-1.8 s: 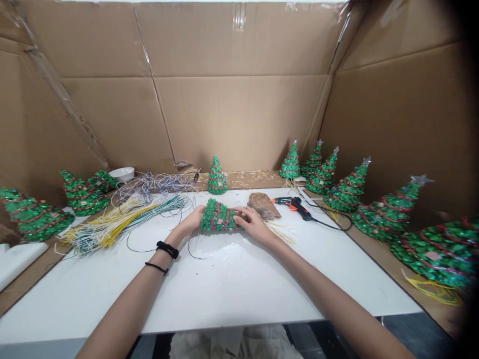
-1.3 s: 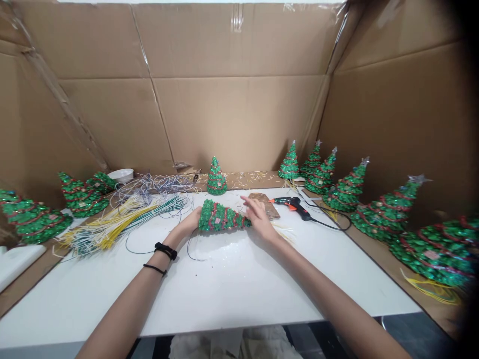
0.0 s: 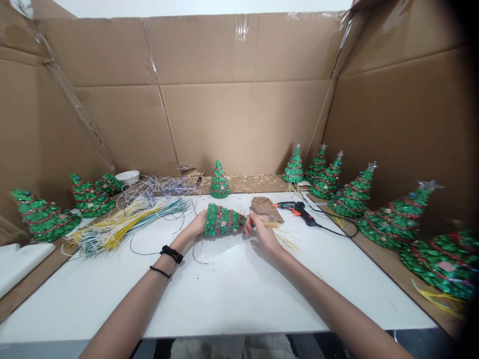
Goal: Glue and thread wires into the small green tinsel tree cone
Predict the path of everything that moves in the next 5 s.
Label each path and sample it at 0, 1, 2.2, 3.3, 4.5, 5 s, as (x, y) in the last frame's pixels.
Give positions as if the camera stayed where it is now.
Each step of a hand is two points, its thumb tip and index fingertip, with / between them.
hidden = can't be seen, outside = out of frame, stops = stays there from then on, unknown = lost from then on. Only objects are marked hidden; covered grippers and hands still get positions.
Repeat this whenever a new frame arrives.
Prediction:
wooden-handled awl: (268, 225) (262, 223) (262, 225) (262, 235) (261, 229) (259, 234)
left hand: (223, 220)/(224, 216) (215, 203)/(221, 213) (221, 206)/(224, 213) (219, 203)/(224, 214) stops
right hand: (249, 209)/(251, 231) (243, 210)/(247, 230) (243, 212)/(247, 230) (246, 219)/(247, 234) stops

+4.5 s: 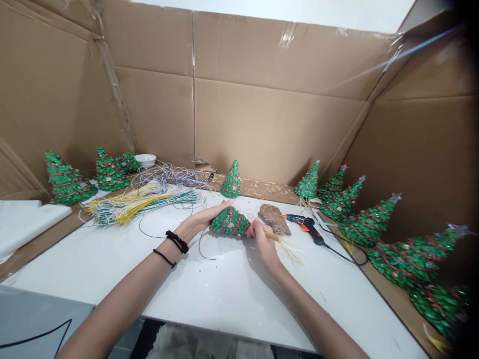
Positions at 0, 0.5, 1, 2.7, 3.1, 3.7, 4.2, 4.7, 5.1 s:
small green tinsel tree cone: (229, 223) (229, 223) (229, 223) hidden (242, 223) (252, 220) stops
wooden-handled awl: (271, 236) (268, 240) (267, 240) (265, 226) (264, 228) (276, 224) (290, 219) stops
pale yellow and white wire strands: hidden hidden hidden hidden hidden (260, 228) (253, 266) (265, 272) (259, 258)
right hand: (255, 218)/(254, 235) (255, 221)/(252, 237) (254, 221)/(252, 236) (262, 223)/(254, 220) (269, 226)/(263, 227) (267, 213)/(264, 218) (270, 211)/(259, 214) (270, 216)/(269, 221) (275, 208)/(270, 215)

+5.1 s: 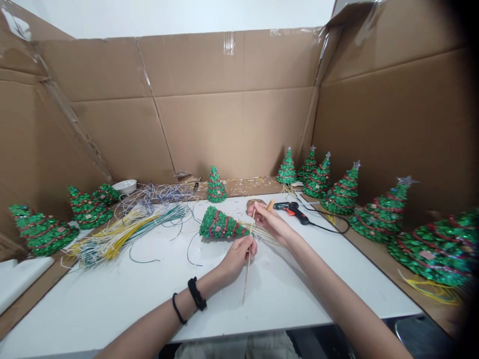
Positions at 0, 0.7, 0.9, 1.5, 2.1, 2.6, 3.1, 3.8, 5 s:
small green tinsel tree cone: (221, 225) (221, 225) (221, 225) (221, 225) (221, 225) (221, 225) (221, 225) (220, 227) (210, 224)
wooden-handled awl: (269, 207) (282, 205) (300, 200) (242, 242) (252, 237) (252, 237) (249, 238) (251, 228) (226, 233)
pale yellow and white wire strands: (249, 254) (255, 230) (262, 223) (261, 215) (268, 218) (269, 220) (269, 222) hidden (253, 220)
left hand: (254, 234)/(253, 254) (254, 236)/(263, 242) (254, 236)/(263, 241) (249, 243)/(249, 250) (241, 227)/(241, 231) (239, 225)/(240, 234) (230, 217)/(232, 233) (205, 224)/(204, 229) (214, 219)/(210, 235)
right hand: (253, 204)/(251, 211) (262, 201)/(258, 195) (277, 194)/(275, 189) (241, 232)/(228, 225) (243, 225)/(244, 230) (245, 224)/(247, 231) (242, 223)/(243, 231) (243, 218)/(237, 216) (229, 228)/(225, 228)

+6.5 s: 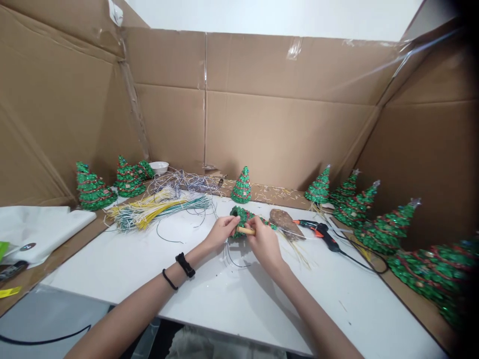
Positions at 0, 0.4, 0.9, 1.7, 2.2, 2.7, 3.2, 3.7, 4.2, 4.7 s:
small green tinsel tree cone: (243, 221) (245, 231) (246, 231) (249, 232) (249, 230) (249, 230) (245, 229) (246, 230) (246, 230) (255, 233)
wooden-handled awl: (246, 231) (254, 225) (255, 225) (269, 233) (271, 220) (272, 219) (259, 225) (263, 223) (259, 223) (322, 221)
pale yellow and white wire strands: (281, 228) (232, 251) (232, 252) (234, 243) (228, 243) (234, 238) (231, 241) (231, 242) (233, 246) (236, 251)
left hand: (242, 216)/(235, 231) (248, 222)/(243, 234) (246, 221)/(241, 232) (242, 231)/(239, 235) (216, 239)/(216, 239) (225, 234)/(222, 241) (243, 223)/(240, 227) (242, 226)/(235, 230) (248, 224)/(243, 230) (251, 229)/(248, 235)
right hand: (251, 228)/(248, 227) (257, 225)/(251, 224) (259, 226)/(250, 225) (269, 214)/(261, 208) (267, 210)/(269, 213) (263, 211)/(272, 226) (252, 216)/(255, 228) (252, 217)/(255, 221) (250, 219)/(255, 227) (318, 216)/(317, 217)

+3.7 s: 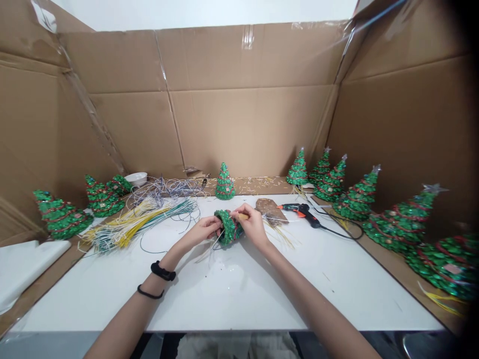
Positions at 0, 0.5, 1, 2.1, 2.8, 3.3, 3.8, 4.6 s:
wooden-handled awl: (243, 216) (240, 217) (300, 202) (279, 197) (255, 201) (256, 201) (259, 201) (301, 204)
black and orange glue gun: (302, 211) (302, 211) (295, 208) (270, 192) (245, 198) (245, 198) (249, 196) (296, 203)
left hand: (224, 223)/(220, 228) (228, 220)/(226, 227) (232, 224)/(231, 231) (231, 221)/(231, 227) stops
right hand: (232, 212)/(236, 216) (230, 215)/(237, 221) (296, 199)/(296, 200) (270, 198)/(272, 192) (248, 203)/(246, 194) (249, 203)/(247, 194) (254, 201)/(252, 192) (294, 203)/(300, 205)

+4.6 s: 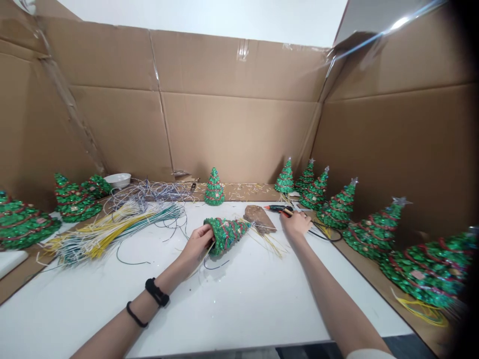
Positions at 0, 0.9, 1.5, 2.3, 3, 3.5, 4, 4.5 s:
wooden-handled awl: (287, 211) (237, 231) (234, 231) (233, 232) (234, 232) (238, 241) (264, 223) (260, 224)
left hand: (219, 228)/(217, 235) (217, 230)/(216, 236) (220, 229)/(221, 232) (221, 229)/(224, 227) (220, 230)/(215, 236) (218, 230)/(217, 234) (220, 229)/(223, 231) (221, 230)/(225, 225)
right hand: (282, 210)/(287, 213) (225, 219)/(225, 225) (222, 220)/(223, 225) (221, 221)/(222, 226) (222, 221)/(224, 227) (228, 225)/(220, 225) (250, 205)/(243, 219) (238, 209)/(240, 228)

